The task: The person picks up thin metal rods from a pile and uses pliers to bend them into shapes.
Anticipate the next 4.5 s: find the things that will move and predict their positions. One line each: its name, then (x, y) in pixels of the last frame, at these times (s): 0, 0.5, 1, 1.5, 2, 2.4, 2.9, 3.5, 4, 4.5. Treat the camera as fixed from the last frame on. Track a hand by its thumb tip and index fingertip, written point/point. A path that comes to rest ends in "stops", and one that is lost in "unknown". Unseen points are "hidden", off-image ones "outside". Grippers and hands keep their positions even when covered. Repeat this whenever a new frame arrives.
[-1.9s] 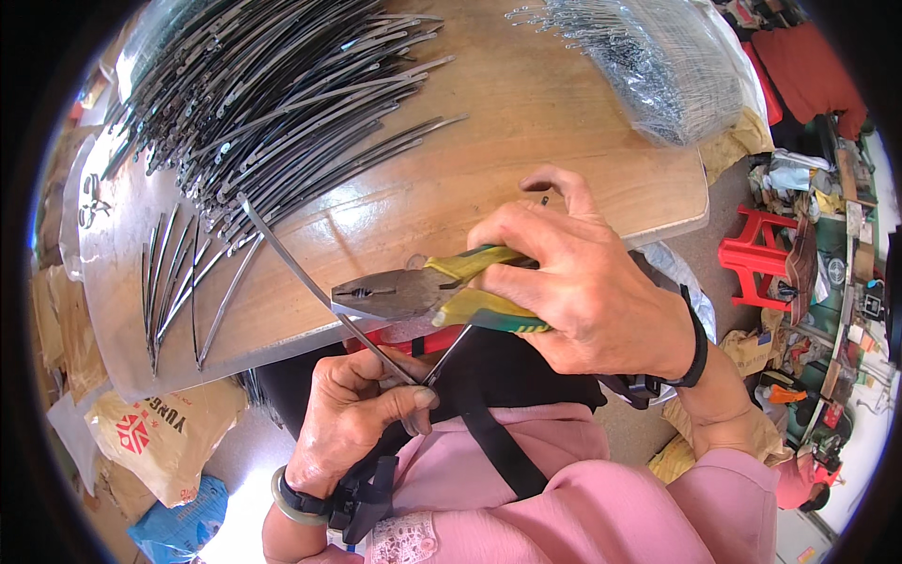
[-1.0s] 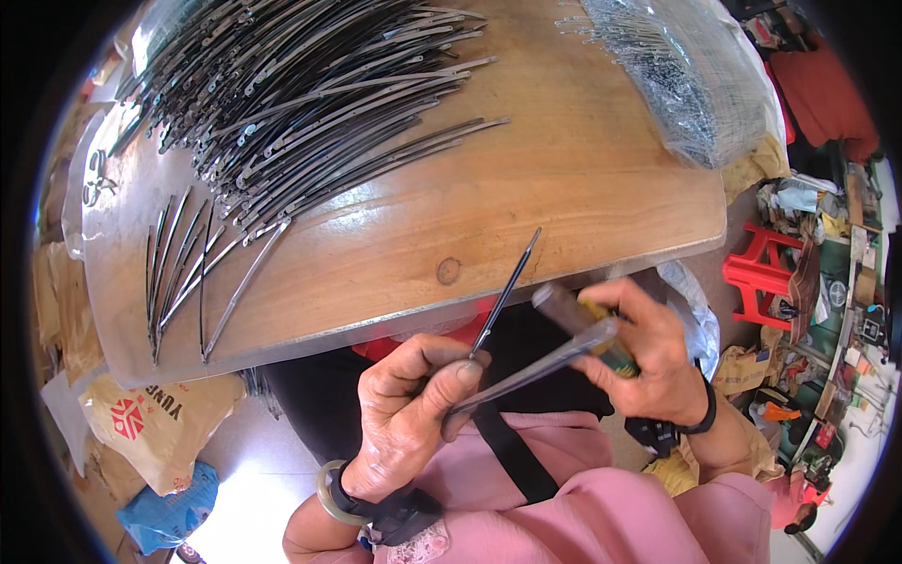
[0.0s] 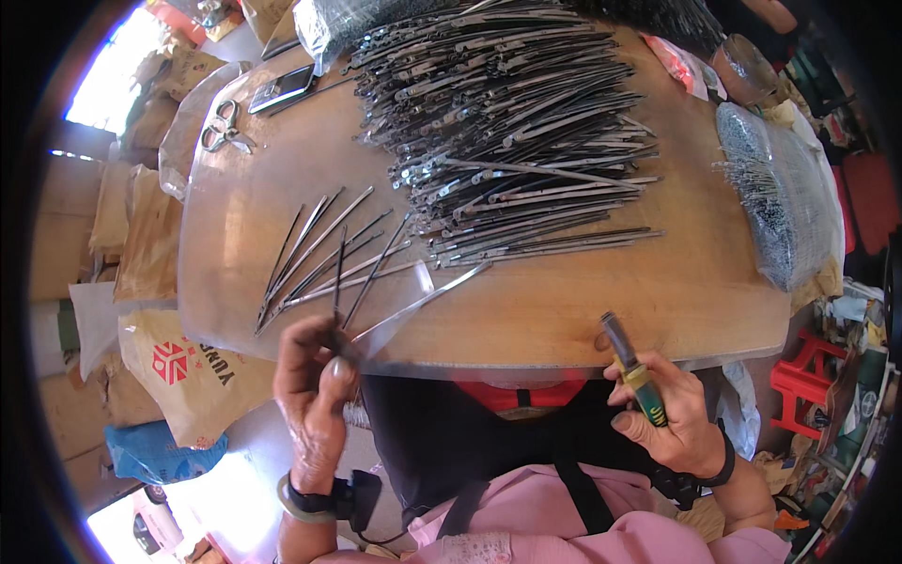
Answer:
yellow-green handled pliers: (631, 369) (643, 340) (818, 229) (796, 212) hidden (806, 349) (650, 355) (613, 376) (681, 400) (611, 417)
hinged metal rib: (359, 310) (339, 279) (346, 266) (346, 266) hidden hidden hidden hidden hidden hidden
hinged metal rib: hidden hidden hidden hidden (515, 344) (559, 365) (545, 355) (568, 429) (618, 384) (593, 402)
thin silver wire: hidden hidden hidden hidden (827, 297) (697, 414) (625, 399) (589, 434) hidden hidden
left hand: (365, 368)/(341, 331) (309, 316)/(306, 285) (417, 315)/(420, 280) (449, 284)/(465, 259) (450, 373)/(451, 328) (595, 432)/(597, 403) (576, 438)/(573, 430) (577, 423)/(591, 402) (596, 406)/(603, 409) (570, 405)/(576, 401)
right hand: (607, 434)/(619, 403) (613, 390)/(632, 364) (772, 281)/(777, 264) (782, 233)/(796, 222) (849, 342)/(857, 332) (779, 396)/(774, 374) (682, 385)/(690, 361) (665, 406)/(661, 378) (670, 422)/(681, 401) (624, 457)/(637, 424)

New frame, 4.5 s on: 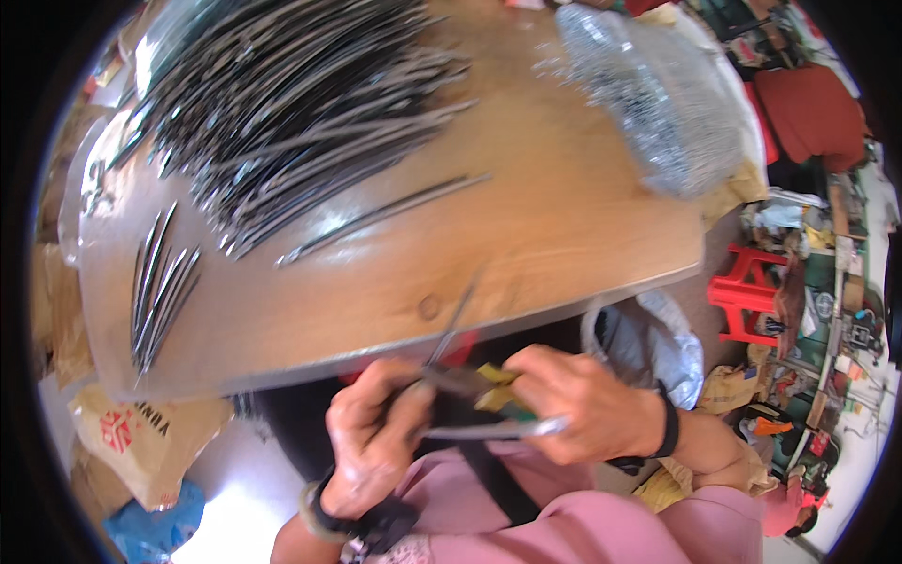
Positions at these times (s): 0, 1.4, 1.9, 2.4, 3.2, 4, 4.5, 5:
yellow-green handled pliers: (486, 389) (567, 90) (852, 289) (735, 277) (577, 309) (444, 396) (544, 363) (481, 389)
hinged metal rib: (444, 381) (222, 283) stops
hinged metal rib: (381, 213) (376, 207) (370, 293) (351, 359) (370, 352) (412, 346) (452, 373) (426, 380)
thin silver wire: hidden hidden (721, 200) (552, 379) (499, 377) (434, 461) hidden hidden
left hand: (422, 387)/(428, 382) (300, 281)/(302, 259) (353, 417)/(351, 348) (438, 420)/(435, 395) (434, 428)/(435, 414) (449, 407)/(464, 387) (435, 391)/(438, 394) (407, 396)/(414, 391)
right hand: (516, 432)/(519, 393) (621, 121)/(628, 107) (771, 269)/(779, 250) (670, 362)/(662, 332) (571, 349)/(576, 323) (519, 400)/(506, 383) (546, 404)/(544, 363) (521, 431)/(520, 390)

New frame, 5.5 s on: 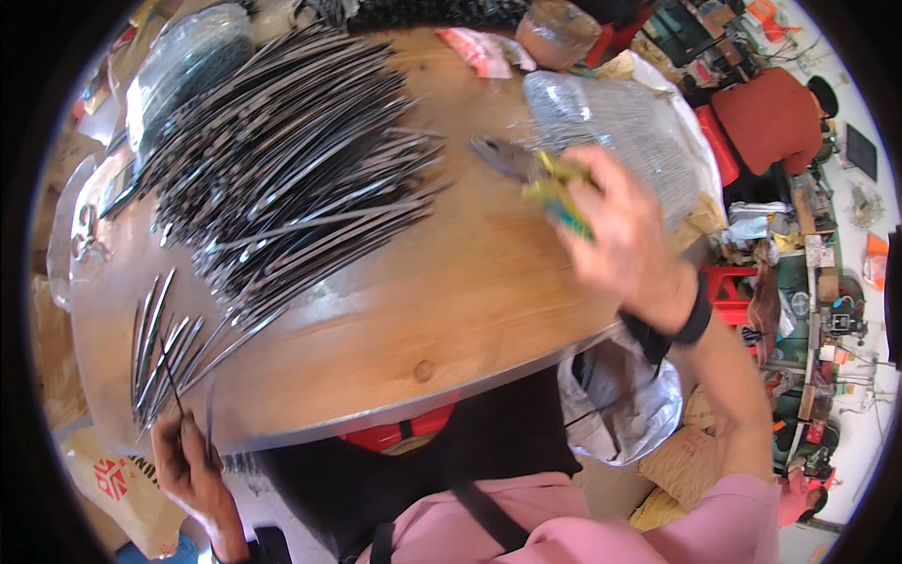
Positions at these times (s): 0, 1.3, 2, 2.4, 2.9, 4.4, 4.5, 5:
yellow-green handled pliers: (538, 176) (767, 289) (616, 309) (611, 307) (622, 299) (440, 380) (443, 384) (442, 413)
hinged metal rib: (190, 402) (237, 371) stops
hinged metal rib: hidden hidden (345, 282) (359, 291) (373, 379) (403, 388) (412, 399) (435, 399)
thin silver wire: hidden (606, 305) (501, 391) (502, 401) (526, 426) (455, 429) (458, 433) (425, 498)
left hand: (193, 423)/(190, 416) (277, 332)/(275, 303) (247, 302)/(243, 286) (254, 305)/(254, 283) (312, 446)/(313, 431) (432, 471)/(435, 455) (430, 476)/(437, 453) (462, 440)/(463, 432)
right hand: (570, 233)/(563, 205) (691, 328)/(698, 313) (578, 364)/(581, 351) (579, 363)/(580, 355) (613, 358)/(598, 348) (516, 393)/(496, 373) (519, 400)/(498, 380) (511, 421)/(488, 404)

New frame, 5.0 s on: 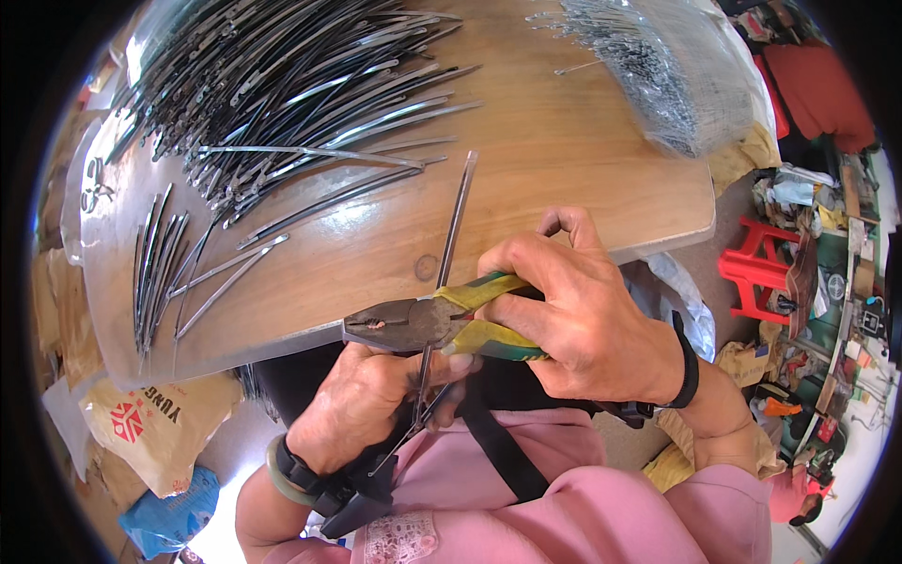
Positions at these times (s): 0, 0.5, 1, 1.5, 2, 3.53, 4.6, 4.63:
yellow-green handled pliers: (444, 320) (563, 302) (499, 356) (441, 342) (504, 354) (555, 232) (543, 228) (543, 228)
hinged metal rib: (437, 303) (403, 327) (443, 361) (333, 339) (431, 355) (505, 341) (518, 362) (518, 362)
left hand: (465, 355)/(470, 347) (423, 355)/(437, 352) (419, 366)/(422, 355) (329, 360)/(343, 355) (403, 368)/(412, 365) (469, 383)/(482, 384) (475, 391)/(479, 375) (476, 390)/(479, 376)
right hand: (528, 338)/(500, 311) (549, 349)/(556, 311) (525, 398)/(525, 360) (459, 407)/(451, 352) (514, 418)/(501, 357) (531, 298)/(531, 300) (519, 291)/(519, 277) (519, 290)/(519, 276)

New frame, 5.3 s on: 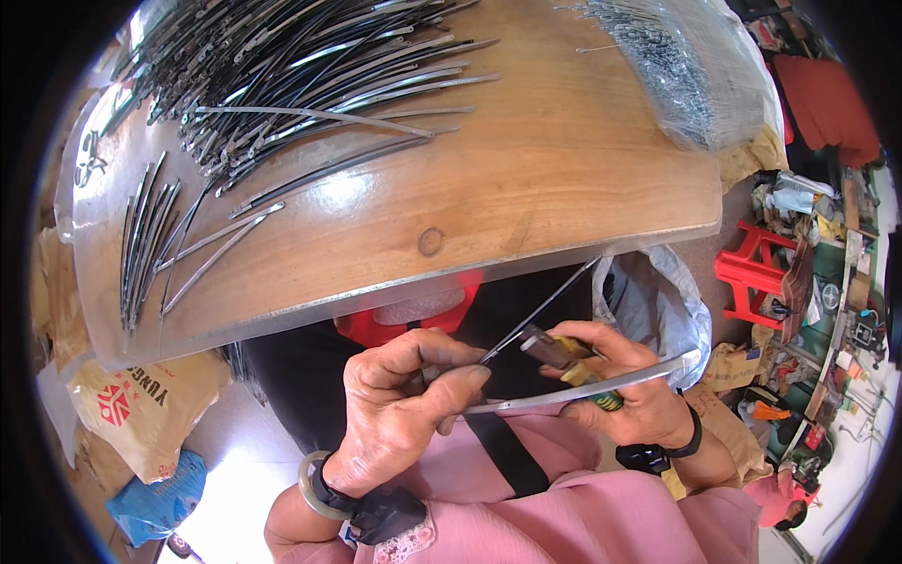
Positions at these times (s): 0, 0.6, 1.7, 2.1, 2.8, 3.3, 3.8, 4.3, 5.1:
yellow-green handled pliers: (571, 367) (532, 364) (550, 193) (566, 195) (555, 218) (547, 232) (563, 44) (571, 34) (769, 220)
hinged metal rib: (216, 250) (216, 250) (216, 250) (216, 250) (178, 249) hidden hidden hidden hidden
hinged metal rib: (528, 374) (513, 349) (500, 307) (182, 258) (170, 251) hidden hidden hidden hidden
hinged metal rib: (331, 168) (331, 168) (331, 168) (331, 168) (331, 168) (258, 254) (274, 163) (396, 148) (396, 148)
left hand: (474, 379)/(472, 365) (461, 353)/(461, 346) (463, 355)/(475, 343) (193, 328)/(175, 304) (162, 302)/(149, 277) (195, 251)/(195, 208) (158, 204)/(165, 166) (81, 287)/(77, 247) (474, 380)/(473, 331)
right hand: (563, 412)/(558, 377) (541, 406)/(532, 360) (520, 257)/(517, 262) (519, 270)/(524, 265) (521, 282)/(536, 274) (526, 302)/(531, 287) (642, 89)/(635, 58) (638, 83)/(644, 64) (751, 271)/(732, 247)

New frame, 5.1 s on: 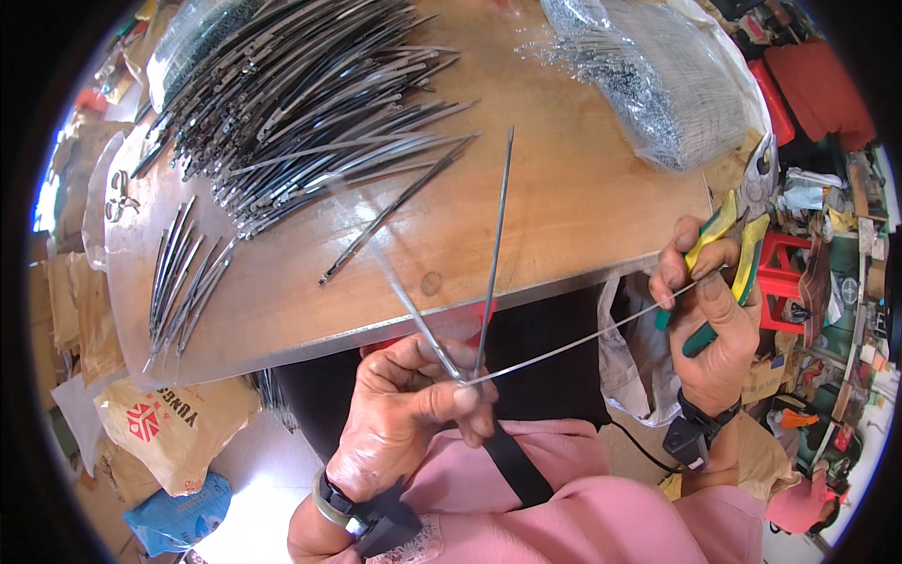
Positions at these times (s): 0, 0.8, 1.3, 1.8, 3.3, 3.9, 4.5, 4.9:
yellow-green handled pliers: (736, 233) (596, 261) (487, 308) (454, 356) (562, 66) (603, 77) (734, 69) (747, 218)
hinged metal rib: (454, 331) (415, 325) (413, 303) (441, 323) (245, 283) stops
hinged metal rib: (395, 207) (395, 207) (395, 207) (395, 207) (395, 207) (400, 222) (433, 304) (327, 302)
thin silver wire: (585, 340) (510, 357) (483, 364) (432, 436) hidden hidden hidden hidden
left hand: (465, 397)/(467, 356) (452, 396)/(456, 383) (452, 402)/(455, 391) (478, 378)/(481, 384) (298, 330)/(276, 280) (321, 306)/(324, 289) (370, 378)/(377, 372) (375, 399)/(394, 340)
right hand: (718, 285)/(702, 264) (553, 344)/(553, 321) (553, 344)/(542, 312) (536, 376)/(516, 348) (610, 98)/(607, 75) (632, 120)/(633, 91) (729, 116)/(740, 91) (724, 292)/(706, 267)

